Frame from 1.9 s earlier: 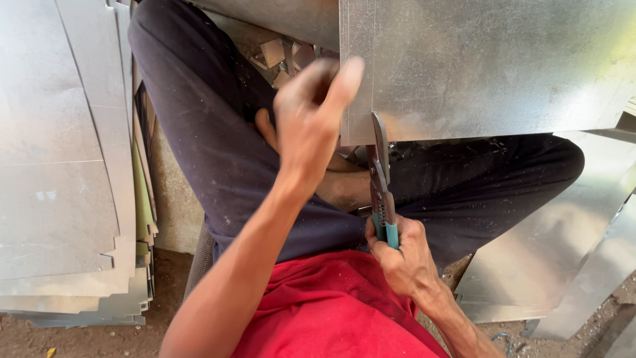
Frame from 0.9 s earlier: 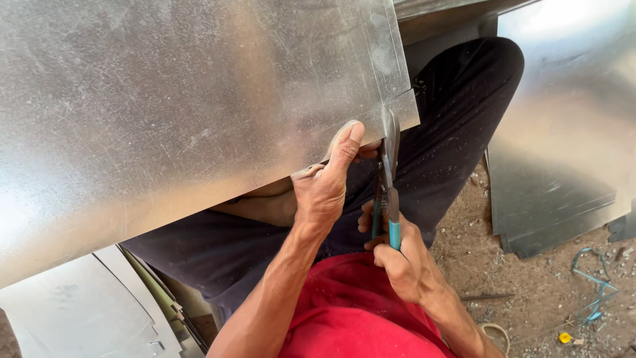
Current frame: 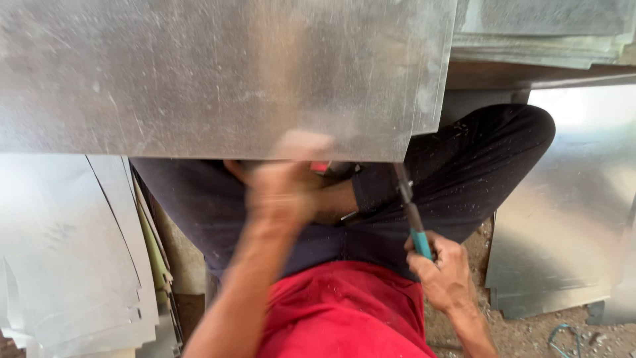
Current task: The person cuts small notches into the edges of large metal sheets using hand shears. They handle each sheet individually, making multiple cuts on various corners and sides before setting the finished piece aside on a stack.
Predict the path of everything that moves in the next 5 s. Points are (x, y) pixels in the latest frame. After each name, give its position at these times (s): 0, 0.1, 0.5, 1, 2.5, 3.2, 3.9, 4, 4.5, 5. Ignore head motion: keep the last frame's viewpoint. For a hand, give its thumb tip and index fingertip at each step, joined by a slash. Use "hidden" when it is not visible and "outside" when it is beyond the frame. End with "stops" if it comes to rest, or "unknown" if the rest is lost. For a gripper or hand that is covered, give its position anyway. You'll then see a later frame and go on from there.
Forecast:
teal-handled metal shears: (409, 207) (407, 210) (360, 206) (309, 189) (394, 197) (380, 206) (314, 200) (310, 197) (316, 193) (408, 215)
galvanized metal sheet: (219, 70) (210, 68) (322, 51) (268, 62) (254, 84) (224, 75) (288, 58) (283, 56) (283, 52) (230, 45)
left hand: (302, 165)/(318, 150) (114, 131)/(120, 120) (261, 156)/(271, 152) (241, 157)/(243, 146) (373, 151)/(371, 140) (326, 172)/(322, 159) (247, 161)/(251, 153) (249, 160)/(254, 152) (249, 156)/(253, 153) (328, 132)/(335, 143)
right hand: (414, 259)/(409, 256) (409, 262)/(403, 258) (370, 272)/(358, 258) (320, 254)/(303, 226) (385, 256)/(378, 243) (393, 259)/(390, 255) (325, 266)/(309, 237) (322, 264)/(305, 231) (325, 249)/(323, 249) (401, 274)/(384, 245)

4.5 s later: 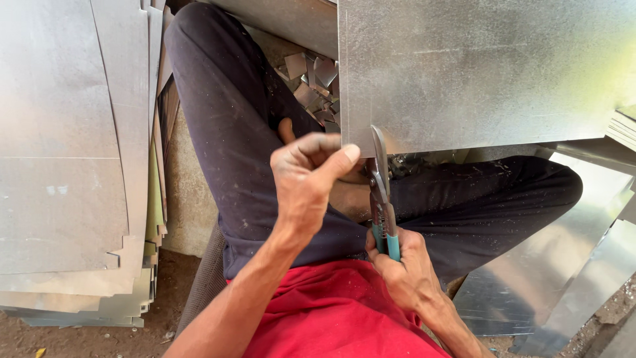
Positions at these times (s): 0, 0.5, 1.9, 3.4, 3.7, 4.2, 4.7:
teal-handled metal shears: (382, 197) (455, 241) (437, 234) (418, 230) (421, 231) (470, 240) (617, 198)
galvanized metal sheet: (482, 68) (346, 28) outside (563, 289) stops
left hand: (352, 148)/(352, 145) (434, 147)/(430, 158) (460, 196)/(449, 176) (577, 149)/(575, 144) outside outside outside
right hand: (379, 256)/(375, 255) (437, 296)/(420, 261) (416, 272)/(413, 264) (406, 278)/(399, 269) (412, 283)/(405, 270) (458, 245)/(455, 247) (599, 223)/(619, 212)

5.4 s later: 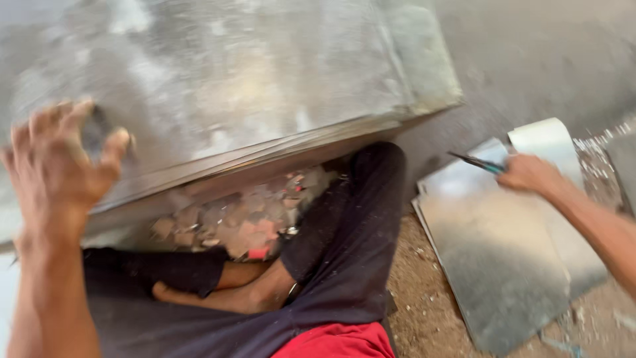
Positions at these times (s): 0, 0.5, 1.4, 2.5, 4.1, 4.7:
teal-handled metal shears: (481, 163) (414, 249) (273, 288) (322, 285) (348, 274) (273, 291)
water-stained galvanized metal sheet: (199, 70) (157, 155) (220, 169) (159, 217) (104, 253) (220, 182)
left hand: (116, 124)/(72, 90) (160, 220)/(89, 207) (195, 287)/(202, 277) (176, 267)/(206, 282) (100, 312)/(116, 305) (198, 288)/(203, 279)
right hand: (501, 180)/(509, 180) (412, 298)/(403, 281) (299, 346)/(279, 321) (353, 337)/(326, 324) (364, 314)/(370, 311) (300, 351)/(280, 322)

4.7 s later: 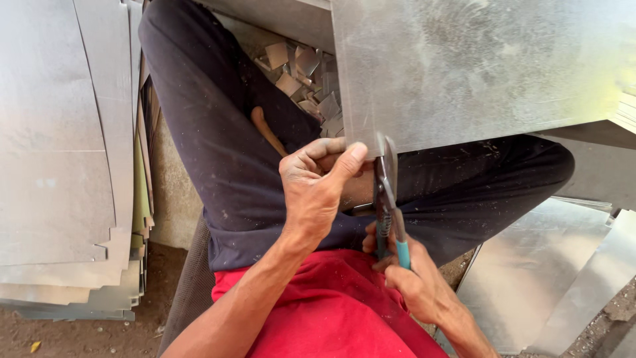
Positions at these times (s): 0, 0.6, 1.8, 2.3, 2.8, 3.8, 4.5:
teal-handled metal shears: (389, 204) (394, 200) (443, 214) (443, 231) (413, 215) (370, 186) (427, 227)
water-stained galvanized metal sheet: (482, 65) (472, 67) (335, 54) (299, 29) (285, 5) (449, 49) (328, 36)
left hand: (355, 151)/(357, 146) (361, 125)/(356, 133) (456, 165)/(450, 155) (456, 163)/(447, 147) outside (332, 141)/(336, 135) (382, 130)/(373, 164)
right hand: (390, 272)/(369, 233) (390, 252)/(389, 253) (417, 264)/(409, 255) (435, 269)/(430, 261) (401, 265)/(396, 265) (375, 250)/(366, 241) (418, 284)/(400, 257)

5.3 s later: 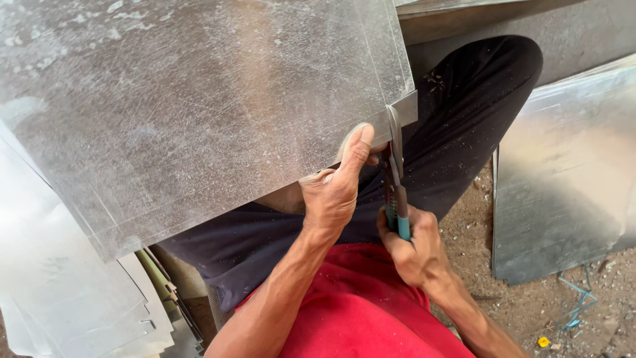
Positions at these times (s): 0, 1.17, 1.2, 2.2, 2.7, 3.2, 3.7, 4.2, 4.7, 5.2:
teal-handled metal shears: (396, 179) (322, 207) (317, 206) (385, 195) (392, 183) (410, 194) (454, 220) (575, 222) (451, 213) (429, 236)
water-stained galvanized metal sheet: (209, 89) (367, 25) (365, 26) (250, 61) (196, 80) (203, 64) (199, 19) (206, 2) outside (562, 177)
left hand: (362, 142)/(360, 130) (239, 176)/(244, 171) (238, 175)/(242, 171) (268, 126)/(287, 149) (365, 130)/(364, 118) (364, 138)/(356, 125) (381, 150)/(360, 127) (334, 162)/(321, 134) outside/(601, 241) (549, 265)/(546, 253)
right hand: (393, 236)/(390, 238) (343, 275)/(321, 247) (338, 275)/(315, 244) (398, 255)/(370, 228) (379, 246)/(366, 211) (420, 237)/(418, 225) (429, 269)/(420, 250) (524, 245)/(522, 226) (436, 238)/(430, 225) (419, 248)/(411, 231)

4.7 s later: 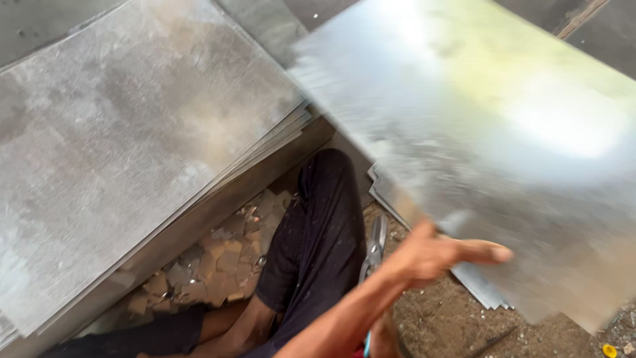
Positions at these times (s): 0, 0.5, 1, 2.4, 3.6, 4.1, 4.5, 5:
teal-handled metal shears: (373, 264) (369, 293) (486, 171) (267, 327) (270, 308) (312, 284) (304, 277) (321, 273)
water-stained galvanized metal sheet: (487, 149) (450, 176) stops
mottled galvanized metal sheet: (134, 149) (134, 149) (138, 143) (158, 207) (168, 221) (137, 270) (135, 274) (124, 274)
left hand: (498, 259)/(465, 224) (437, 269)/(440, 256) (67, 210)/(15, 199) (164, 340)/(171, 329) (121, 303)/(154, 322) (249, 263)/(248, 252) (253, 263)/(255, 252) (250, 268)/(243, 262)
right hand: (372, 292)/(365, 283) (365, 310)/(354, 298) (457, 192)/(453, 180) outside/(287, 357) (302, 342)/(307, 337) (330, 345)/(315, 326) (323, 337)/(312, 318) (355, 306)/(357, 300)

